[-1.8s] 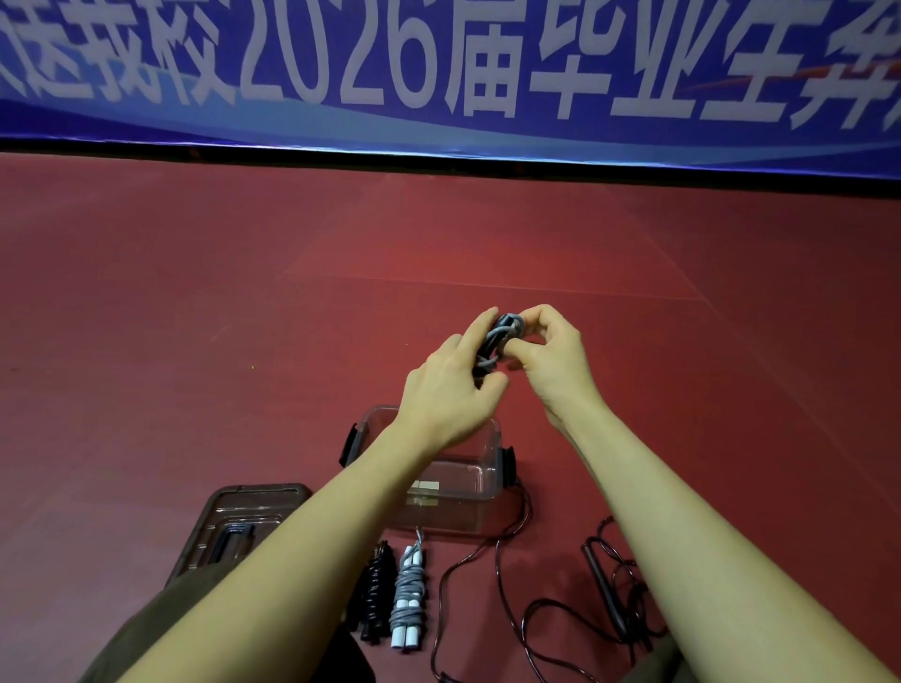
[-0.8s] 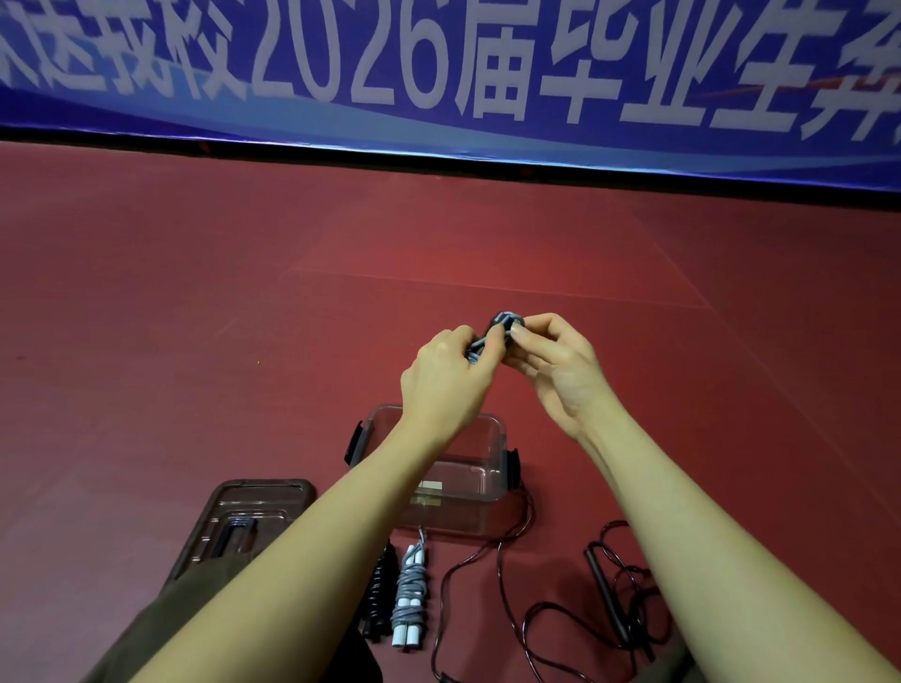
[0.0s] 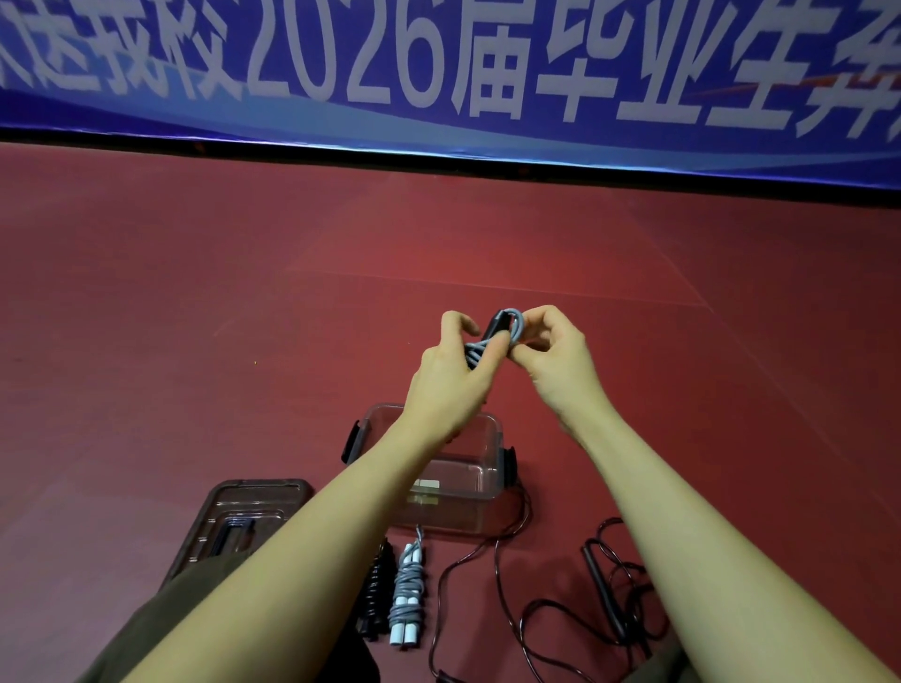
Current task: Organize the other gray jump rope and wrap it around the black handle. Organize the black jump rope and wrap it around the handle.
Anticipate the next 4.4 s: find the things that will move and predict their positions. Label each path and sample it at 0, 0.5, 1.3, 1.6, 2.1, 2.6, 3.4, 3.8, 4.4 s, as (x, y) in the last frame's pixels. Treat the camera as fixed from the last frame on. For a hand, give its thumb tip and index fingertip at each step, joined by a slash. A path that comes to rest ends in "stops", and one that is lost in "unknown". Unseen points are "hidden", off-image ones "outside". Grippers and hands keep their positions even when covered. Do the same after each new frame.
gray jump rope with black handles: (484, 345) (485, 348) (476, 366) (491, 382) (498, 390) (455, 413) (397, 550) (395, 551) (388, 579)
left hand: (511, 337)/(482, 333) (476, 365)/(461, 331) (468, 394)/(456, 366) (471, 397)/(469, 357) (490, 404)/(491, 354) (457, 428)/(456, 394) (403, 551)/(400, 545) (400, 544)/(387, 544) (536, 546)/(533, 551)
right hand: (508, 348)/(511, 332) (499, 347)/(509, 341) (497, 333)/(494, 329) (510, 327)/(515, 342) (522, 350)/(510, 358) (479, 381)/(470, 388) (425, 561)/(409, 556) (431, 559)/(414, 556) (585, 569)/(568, 550)

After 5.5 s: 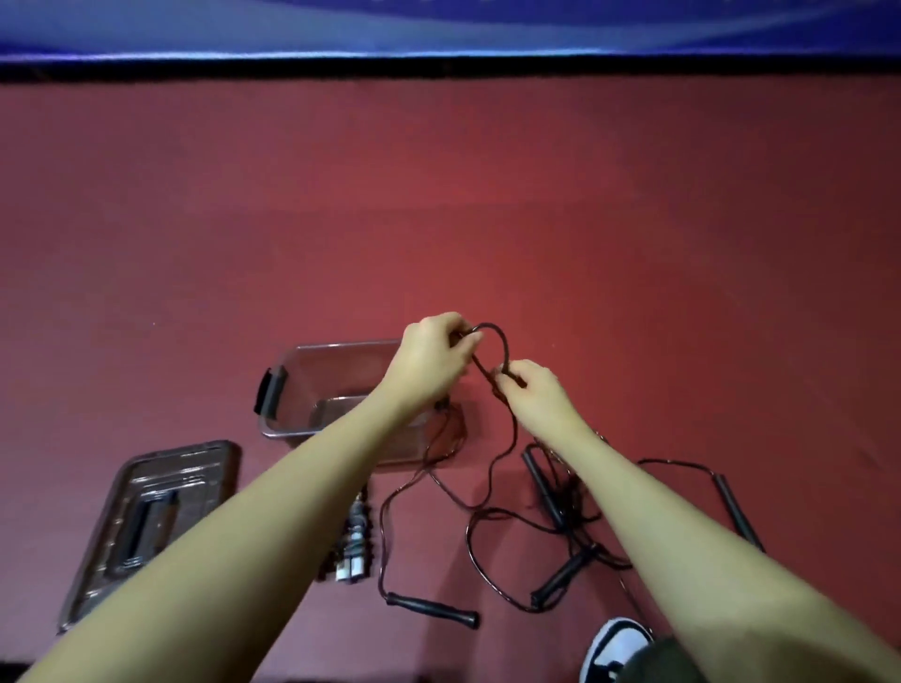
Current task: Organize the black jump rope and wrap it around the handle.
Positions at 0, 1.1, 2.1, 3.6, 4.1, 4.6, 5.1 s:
black jump rope: (496, 383) (409, 223) (415, 251) (362, 290) (406, 285) (406, 254) (407, 255)
left hand: (475, 329)/(471, 344) (424, 268)/(425, 275) (381, 284)/(401, 274) (370, 234)/(373, 273) (402, 327)/(387, 281) (400, 262)/(375, 316) (403, 274)/(408, 268)
right hand: (499, 375)/(498, 384) (419, 177)/(399, 181) (395, 234)/(397, 255) (379, 315)/(374, 308) (407, 253)/(401, 270) (445, 185)/(430, 209) (472, 165)/(452, 187)

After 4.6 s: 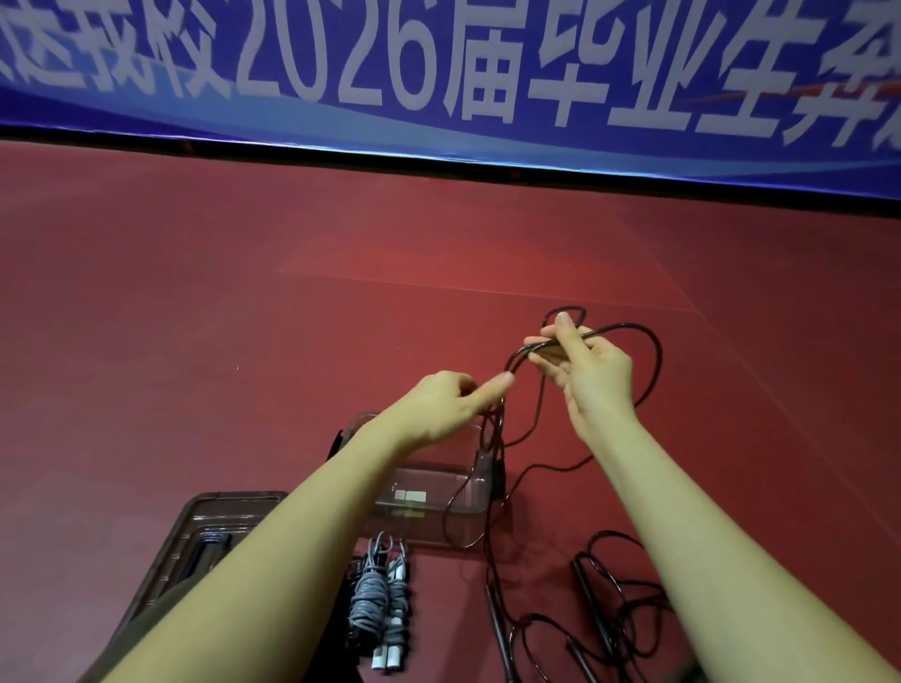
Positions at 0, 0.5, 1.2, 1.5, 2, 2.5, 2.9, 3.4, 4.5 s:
black jump rope: (518, 369) (519, 370) (469, 362) (457, 354) (464, 353) (504, 392) (481, 381) (506, 402) (496, 399)
left hand: (509, 374)/(472, 412) (506, 381)/(511, 376) (471, 337)/(472, 353) (464, 313)/(470, 327) (467, 295)/(475, 305) (503, 408)/(499, 393) (486, 351)/(482, 375) (480, 409)/(489, 398) (498, 420)/(488, 416)
right hand: (557, 317)/(541, 334) (582, 305)/(562, 320) (493, 375)/(481, 379) (526, 404)/(498, 396) (439, 402)/(436, 379) (537, 319)/(523, 333) (506, 382)/(491, 368) (503, 369)/(491, 387) (512, 356)/(507, 363)

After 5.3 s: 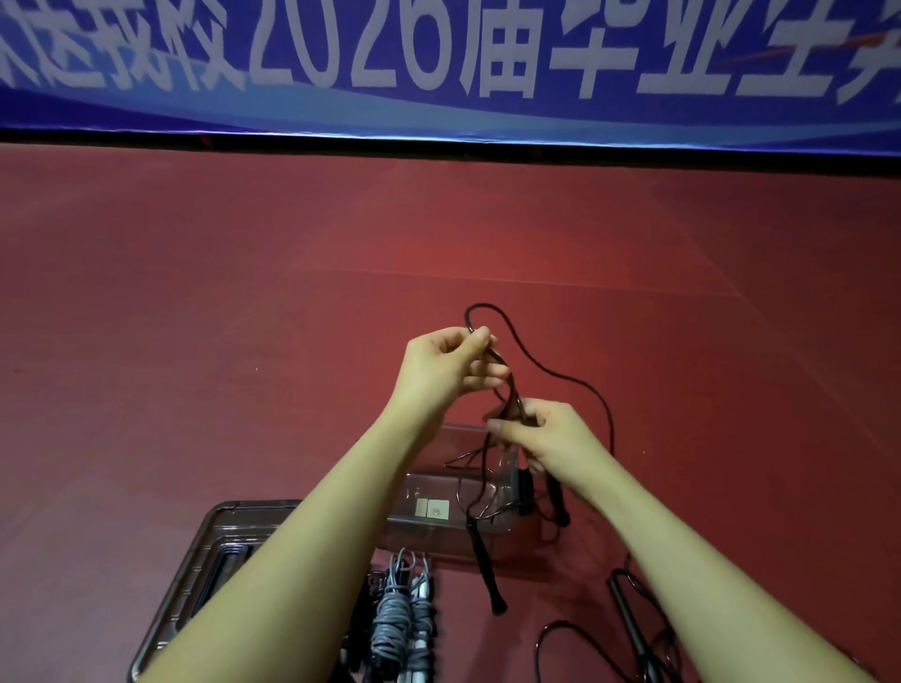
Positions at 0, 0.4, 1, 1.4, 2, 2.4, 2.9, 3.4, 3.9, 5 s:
black jump rope: (514, 408) (553, 414) (513, 454) (516, 410) (517, 399) (507, 397) (489, 374) (464, 374) (485, 387) (492, 449)
left hand: (487, 328)/(496, 346) (507, 405)/(512, 415) (481, 348)/(494, 343) (521, 443)/(499, 410) (484, 409)/(486, 394) (483, 396)/(474, 385) (488, 382)/(478, 401) (468, 343)/(467, 362) (475, 345)/(475, 369) (471, 428)/(461, 414)
right hand: (486, 420)/(493, 429) (535, 367)/(523, 375) (492, 415)/(498, 437) (542, 356)/(531, 365) (549, 362)/(541, 413) (529, 399)/(513, 389) (520, 378)/(516, 398) (519, 363)/(521, 417) (542, 352)/(517, 396) (503, 400)/(532, 447)

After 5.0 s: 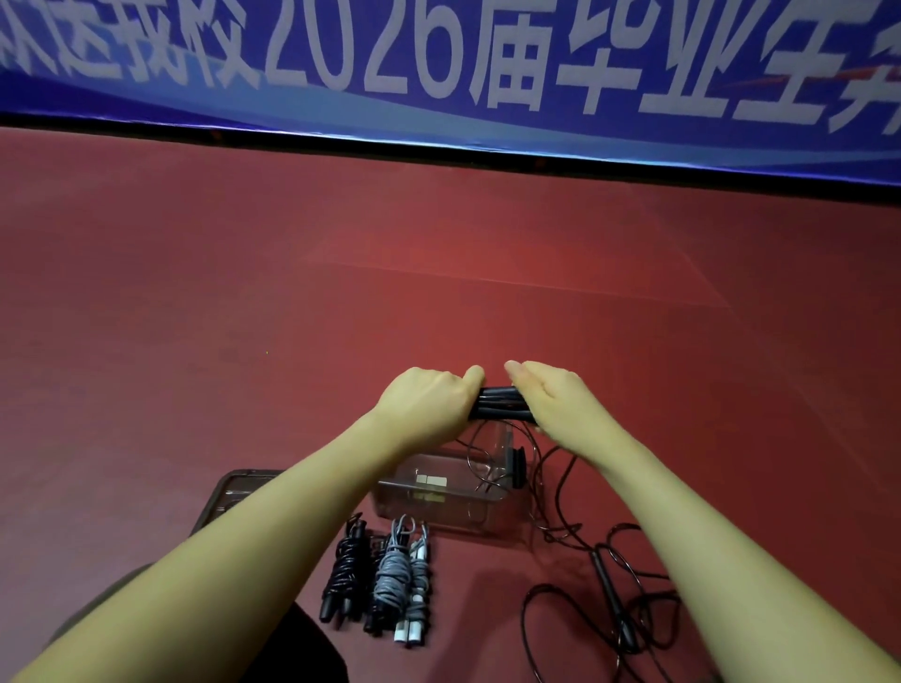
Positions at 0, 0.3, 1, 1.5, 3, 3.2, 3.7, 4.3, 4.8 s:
black jump rope: (493, 403) (476, 400) (458, 360) (481, 400) (499, 413) (507, 395) (473, 342) (486, 404) (506, 364)
left hand: (475, 387)/(467, 375) (449, 392)/(436, 383) (427, 365)/(424, 361) (452, 391)/(450, 379) (464, 404)/(468, 392) (471, 386)/(473, 375) (438, 361)/(439, 355) (455, 384)/(457, 374) (486, 368)/(472, 359)
right hand: (504, 359)/(527, 401) (526, 400)/(504, 386) (507, 389)/(529, 408) (512, 351)/(525, 353) (517, 350)/(534, 341) (506, 349)/(519, 355) (473, 410)/(481, 420) (498, 370)/(505, 368) (511, 384)/(503, 391)

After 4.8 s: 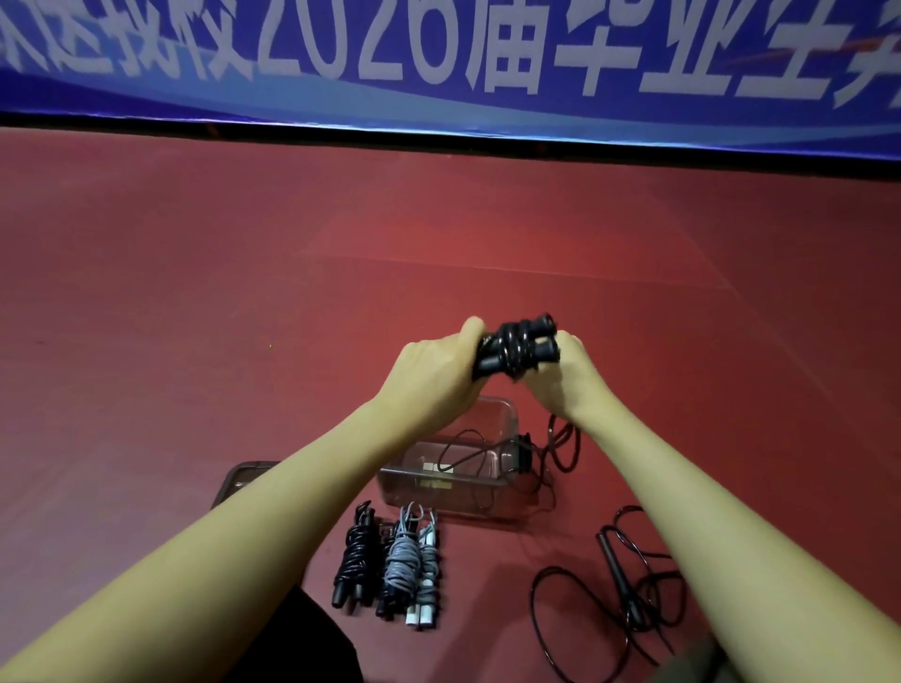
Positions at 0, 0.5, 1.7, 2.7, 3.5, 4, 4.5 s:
black jump rope: (511, 348) (464, 349) (482, 311) (484, 381) (506, 348) (480, 325) (447, 323)
left hand: (491, 353)/(476, 344) (422, 358)/(424, 348) (462, 330)/(455, 324) (464, 378)/(444, 373) (500, 356)/(475, 337) (458, 343)/(454, 319) (408, 340)/(410, 319)
right hand: (516, 368)/(508, 375) (478, 384)/(488, 394) (485, 396)/(489, 409) (509, 357)/(480, 346) (514, 360)/(513, 374) (468, 391)/(497, 392) (485, 382)/(496, 399)

